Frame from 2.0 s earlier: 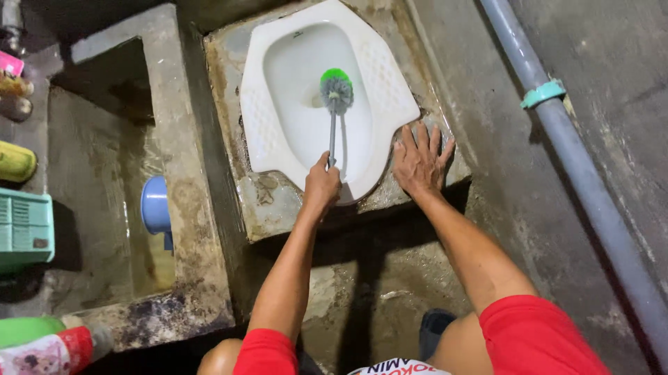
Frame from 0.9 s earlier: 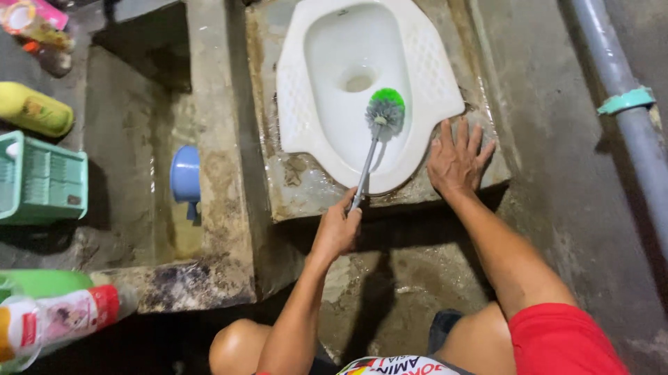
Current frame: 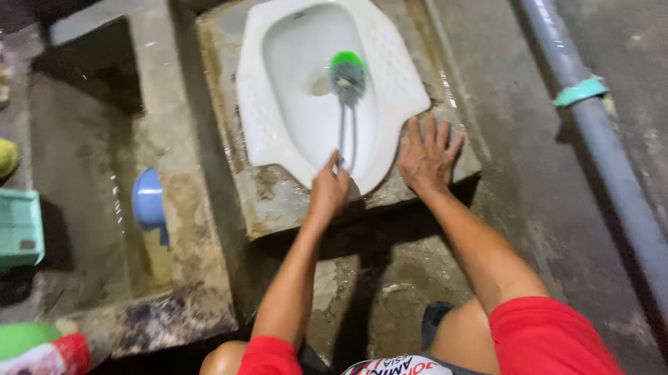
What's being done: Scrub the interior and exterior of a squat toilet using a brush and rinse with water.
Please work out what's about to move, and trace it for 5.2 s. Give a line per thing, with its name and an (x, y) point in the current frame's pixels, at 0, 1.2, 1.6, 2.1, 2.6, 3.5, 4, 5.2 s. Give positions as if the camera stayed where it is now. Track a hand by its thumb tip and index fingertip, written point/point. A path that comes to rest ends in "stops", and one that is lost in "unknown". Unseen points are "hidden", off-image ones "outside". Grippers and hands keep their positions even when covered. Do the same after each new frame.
green and gray toilet brush: (343, 100) (350, 113) (345, 66) (344, 119) (345, 104) (344, 124) (341, 75) (355, 135)
left hand: (343, 170)/(334, 150) (346, 189)/(339, 168) (348, 137)/(338, 116) (337, 196)/(332, 174) (343, 174)/(335, 153) (335, 198)/(330, 175) (342, 139)/(334, 116) (341, 210)/(337, 183)

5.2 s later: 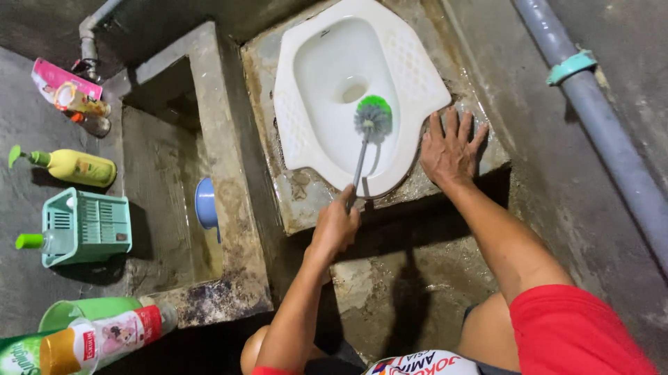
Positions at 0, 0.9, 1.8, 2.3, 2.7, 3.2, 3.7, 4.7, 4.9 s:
green and gray toilet brush: (365, 140) (367, 120) (353, 127) (352, 129) (348, 155) (349, 129) (348, 139) (332, 129) (329, 158)
left hand: (354, 209)/(352, 185) (365, 185)/(363, 165) (351, 189)/(345, 175) (349, 193)/(345, 174) (339, 229)/(335, 199) (349, 186)/(342, 172) (343, 205)/(340, 183) (330, 190)/(324, 175) (307, 227)/(307, 200)

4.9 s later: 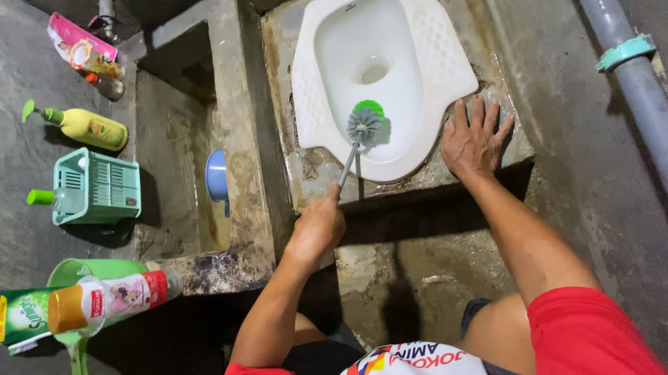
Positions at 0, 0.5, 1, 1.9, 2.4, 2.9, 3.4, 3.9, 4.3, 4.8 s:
green and gray toilet brush: (357, 142) (351, 118) (342, 92) (354, 101) (343, 77) (348, 113) (350, 89) (378, 80) (377, 114) (386, 94)
left hand: (330, 209)/(331, 183) (337, 181)/(333, 162) (332, 150)/(331, 138) (356, 161)/(349, 133) (347, 135)/(341, 115) (341, 183)/(338, 154) (351, 138)/(347, 125) (376, 136)/(376, 120) (364, 186)/(359, 165) (379, 162)/(374, 143)

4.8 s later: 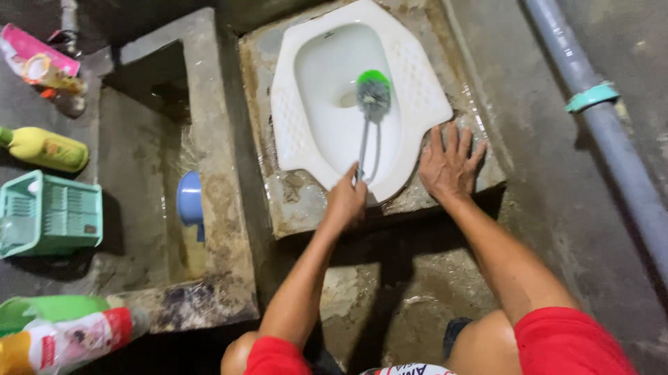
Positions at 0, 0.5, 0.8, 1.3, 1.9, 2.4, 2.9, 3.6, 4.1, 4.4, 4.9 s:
green and gray toilet brush: (367, 115) (371, 109) (368, 130) (366, 143) (420, 125) (427, 52) (446, 98) (438, 105) (413, 92) (427, 81) (433, 100)
left hand: (360, 182)/(354, 162) (363, 181)/(358, 161) (376, 188)/(371, 170) (393, 194)/(394, 172) (390, 179)/(380, 155) (392, 187)/(378, 159) (392, 180)/(377, 153) (392, 181)/(378, 159) (387, 179)/(374, 157) (387, 180)/(372, 160) (391, 177)/(379, 158)
right hand: (426, 150)/(437, 127) (430, 152)/(443, 126) (437, 148)/(447, 126) (392, 188)/(389, 180) (464, 224)/(470, 183) (465, 131)/(469, 101) (487, 189)/(486, 151) (476, 196)/(479, 163) (447, 178)/(451, 146) (458, 168)/(465, 136) (466, 190)/(474, 155)

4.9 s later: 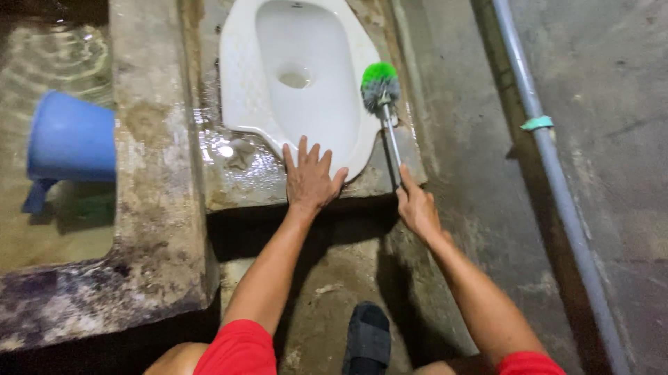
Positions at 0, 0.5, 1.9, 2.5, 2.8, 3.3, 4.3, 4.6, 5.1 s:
green and gray toilet brush: (386, 112) (380, 68) (394, 84) (405, 122) (396, 77) (398, 111) (384, 63) (390, 76) (410, 125)
left hand: (345, 171)/(329, 151) (351, 177)/(328, 152) (347, 176)/(324, 155) (352, 176)/(329, 156) (347, 175)/(325, 156) (347, 178)/(338, 151) (347, 178)/(337, 149) (352, 176)/(341, 148) (359, 181)/(350, 152)
right hand: (400, 190)/(407, 164) (388, 141)/(394, 118) (401, 155)/(408, 130) (413, 197)/(422, 171) (400, 150)/(407, 126) (406, 193)/(413, 167) (395, 127)/(397, 102) (402, 153)/(404, 124) (425, 208)/(427, 179)

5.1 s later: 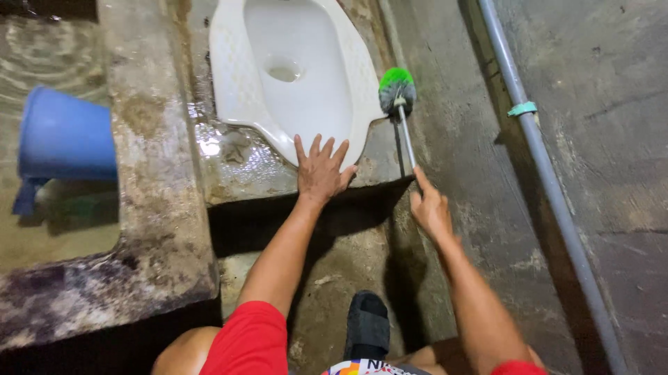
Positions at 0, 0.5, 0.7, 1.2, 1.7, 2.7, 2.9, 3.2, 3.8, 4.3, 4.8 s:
green and gray toilet brush: (402, 114) (400, 117) (399, 121) (396, 86) (386, 80) (386, 68) (394, 102) (389, 90) (398, 112) (392, 72) (386, 75)
right hand: (418, 194)/(419, 166) (412, 199)/(416, 170) (409, 204)/(413, 176) (408, 166)/(409, 139) (397, 157)/(399, 131) (396, 143)/(399, 115) (402, 184)/(407, 156) (397, 170)/(401, 141) (405, 197)/(410, 167) (399, 150)/(402, 120) (395, 154)/(398, 125)

